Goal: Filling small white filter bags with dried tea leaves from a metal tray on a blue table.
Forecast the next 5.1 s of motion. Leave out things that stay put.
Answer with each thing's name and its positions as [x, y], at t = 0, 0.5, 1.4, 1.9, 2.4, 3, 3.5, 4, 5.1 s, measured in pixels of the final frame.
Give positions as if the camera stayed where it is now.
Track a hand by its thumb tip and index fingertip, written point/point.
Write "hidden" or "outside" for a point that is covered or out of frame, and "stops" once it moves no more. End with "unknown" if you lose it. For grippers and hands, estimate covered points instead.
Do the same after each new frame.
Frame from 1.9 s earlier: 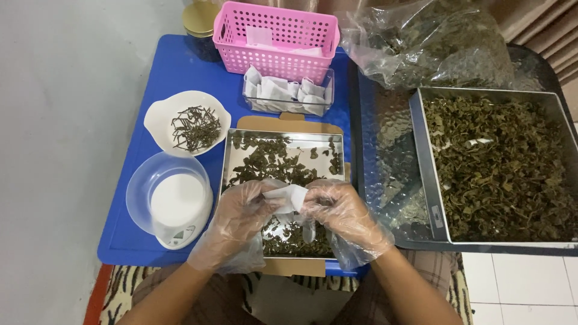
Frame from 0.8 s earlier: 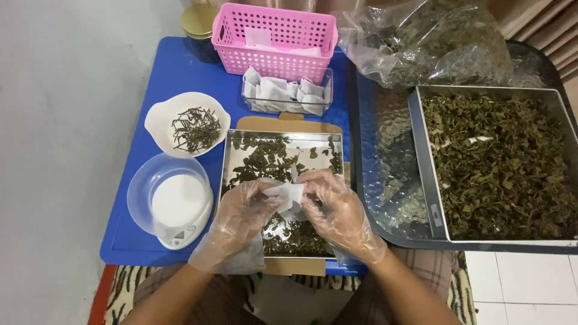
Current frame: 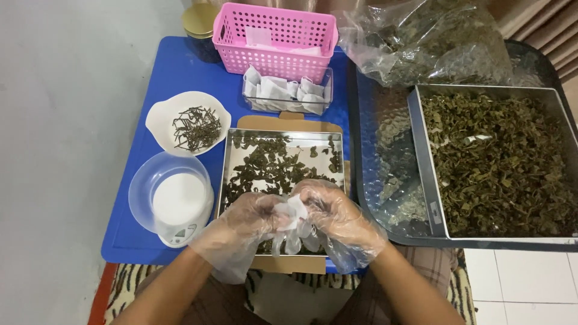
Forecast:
white filter bag: [292, 211] [289, 201] [278, 204] [276, 198] [284, 189] [285, 188] [286, 192] [287, 202] [280, 195]
left hand: [282, 219]/[285, 214] [279, 203]/[282, 198] [268, 206]/[275, 202] [261, 205]/[266, 188] [267, 198]/[273, 182] [275, 191]/[278, 184] [278, 193]/[286, 190] [283, 208]/[287, 198] [276, 211]/[282, 199]
right hand: [301, 214]/[300, 204] [301, 201]/[298, 201] [237, 148]/[245, 149] [248, 129]/[239, 122] [294, 194]/[296, 181] [293, 197]/[297, 192] [303, 197]/[301, 194] [301, 210]/[297, 200] [302, 197]/[303, 194]

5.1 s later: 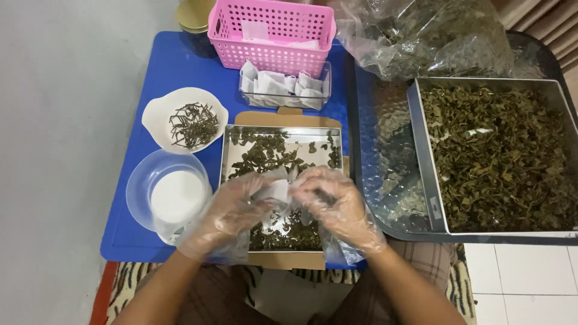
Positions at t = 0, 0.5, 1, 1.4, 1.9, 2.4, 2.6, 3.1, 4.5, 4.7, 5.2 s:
white filter bag: [275, 190] [258, 178] [259, 176] [254, 174] [255, 175] [256, 176] [256, 175] [256, 177] [259, 180] [252, 175] [259, 185]
left hand: [271, 207]/[277, 194] [258, 196]/[261, 170] [257, 196]/[257, 178] [248, 198]/[252, 171] [254, 196]/[254, 174] [254, 196]/[257, 166] [253, 197]/[256, 170] [256, 197]/[260, 174] [271, 189]/[264, 175] [264, 187]/[258, 172] [272, 200]/[269, 187]
right hand: [297, 193]/[298, 189] [313, 184]/[301, 172] [291, 192]/[288, 198] [283, 195]/[283, 189] [286, 197]/[286, 183] [287, 197]/[282, 182] [287, 196]/[281, 183] [284, 193]/[289, 190] [286, 185]/[288, 185] [283, 180]/[286, 178] [218, 123]/[223, 125]

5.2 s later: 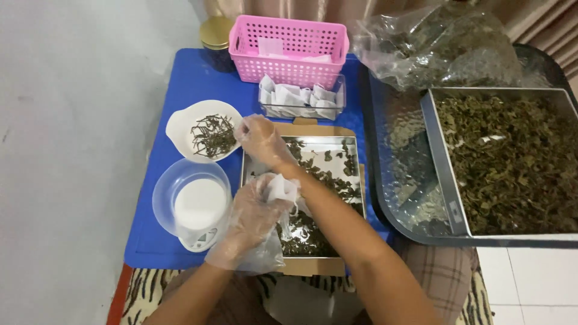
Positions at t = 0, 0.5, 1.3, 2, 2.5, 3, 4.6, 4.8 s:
white filter bag: [283, 189] [283, 187] [293, 192] [301, 198] [308, 189] stops
left hand: [296, 203]/[292, 191] [294, 201]/[287, 186] [298, 201]/[298, 190] [298, 205]/[303, 195] [311, 208]/[306, 185] [298, 198]/[301, 189] [300, 189]/[300, 181] [319, 216]/[309, 158]
right hand: [239, 130]/[243, 132] [292, 134]/[285, 125] [329, 189]/[330, 188] [316, 203]/[317, 201] [321, 196]/[326, 193] [323, 204]/[322, 195] [319, 197]/[317, 194] [316, 200]/[313, 199]

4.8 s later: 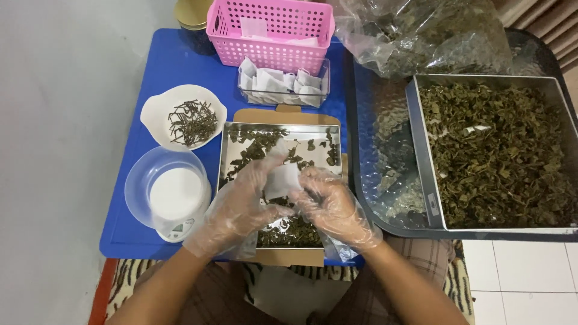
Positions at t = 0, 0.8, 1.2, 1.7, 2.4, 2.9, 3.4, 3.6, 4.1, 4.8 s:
white filter bag: [283, 181] [257, 165] [259, 167] [256, 166] [268, 177] [281, 185] [276, 184] [274, 181] [277, 183] [282, 184]
left hand: [294, 210]/[285, 149] [261, 186]/[267, 161] [269, 180]/[269, 154] [275, 176]/[270, 151] [274, 189]/[274, 170] [277, 200]/[283, 176] [285, 198]/[278, 174] [281, 195]/[276, 176] [291, 195]/[284, 176] [286, 197]/[286, 177]
right hand: [291, 192]/[289, 191] [317, 180]/[305, 175] [304, 206]/[308, 202] [298, 189]/[300, 190] [301, 183]/[302, 175] [296, 185]/[297, 179] [298, 183]/[301, 170] [306, 176]/[307, 166] [295, 184]/[303, 168] [289, 196]/[294, 187]

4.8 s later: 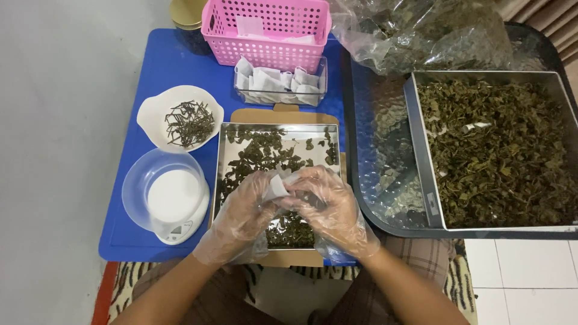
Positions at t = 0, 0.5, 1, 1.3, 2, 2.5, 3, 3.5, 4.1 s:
white filter bag: [278, 187] [284, 176] [286, 178] [291, 177] [288, 180] [286, 181] stops
left hand: [283, 200]/[282, 179] [264, 194]/[271, 174] [281, 197]/[274, 182] [289, 203]/[276, 180] [286, 199]/[277, 178] [275, 195]/[270, 179] [267, 193]/[268, 184] [275, 193]/[278, 181] [278, 197]/[270, 180]
right hand: [285, 199]/[290, 190] [299, 183]/[304, 177] [295, 187]/[296, 181] [305, 187]/[301, 175] [304, 188]/[301, 177] [299, 190]/[294, 177] [298, 190]/[292, 176] stops

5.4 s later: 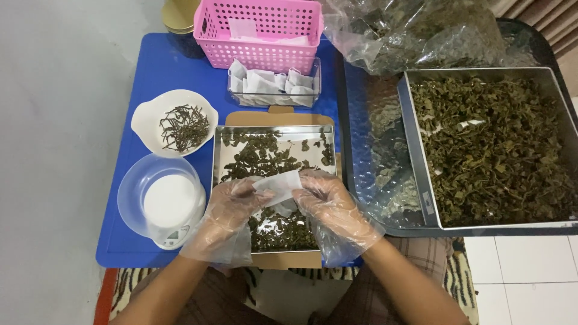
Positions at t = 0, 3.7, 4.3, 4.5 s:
white filter bag: [277, 187] [252, 172] [250, 170] [254, 173]
left hand: [240, 187]/[251, 186] [241, 175]/[250, 154] [236, 170]/[243, 153] [240, 173]/[246, 155]
right hand: [292, 194]/[285, 185] [281, 192]/[279, 183] [279, 188]/[277, 187] [283, 192]/[283, 187]

